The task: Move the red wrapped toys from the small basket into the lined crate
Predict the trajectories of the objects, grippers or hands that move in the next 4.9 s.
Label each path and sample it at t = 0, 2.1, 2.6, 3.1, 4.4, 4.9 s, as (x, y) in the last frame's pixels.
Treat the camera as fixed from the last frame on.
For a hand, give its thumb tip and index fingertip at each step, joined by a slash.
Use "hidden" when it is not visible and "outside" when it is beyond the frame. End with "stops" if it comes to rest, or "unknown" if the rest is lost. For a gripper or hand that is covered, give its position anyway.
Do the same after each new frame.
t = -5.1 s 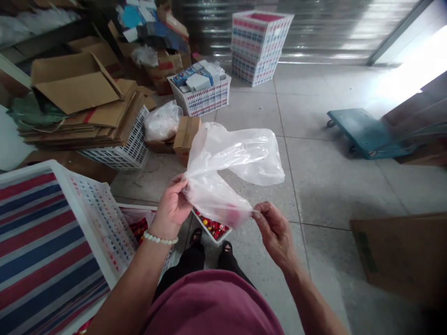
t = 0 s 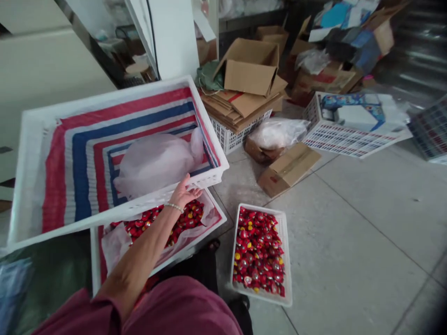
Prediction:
white crate with striped lining: (122, 158) (208, 203) stops

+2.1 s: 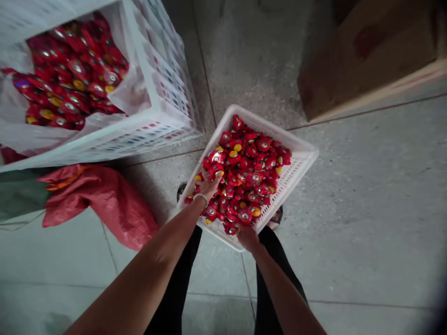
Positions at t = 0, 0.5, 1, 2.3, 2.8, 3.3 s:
right hand: (240, 234)/(235, 226) (262, 204)/(258, 206) unknown

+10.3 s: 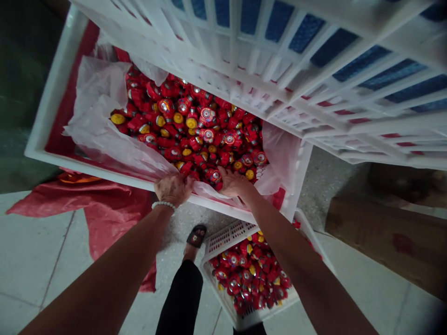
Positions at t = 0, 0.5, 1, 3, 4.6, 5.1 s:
left hand: (188, 177)/(185, 183) (187, 176)/(183, 183) (188, 176)/(184, 183) (188, 175)/(184, 181) (180, 173)/(172, 174) unknown
right hand: (216, 193)/(219, 168) (216, 190)/(215, 167) (213, 191)/(212, 165) (258, 186)/(260, 175) (220, 177)/(262, 154) (307, 261)/(329, 259)

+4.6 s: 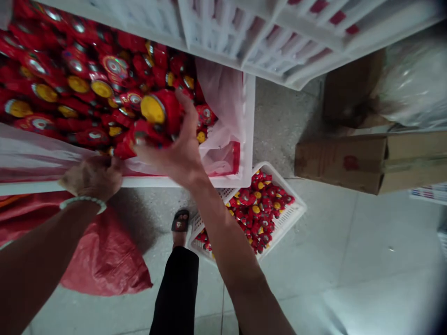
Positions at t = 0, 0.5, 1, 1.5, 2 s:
right hand: (135, 141)/(184, 93) (277, 206)/(296, 197) (168, 117)/(165, 77) (175, 115)/(160, 70) (160, 117)/(168, 79)

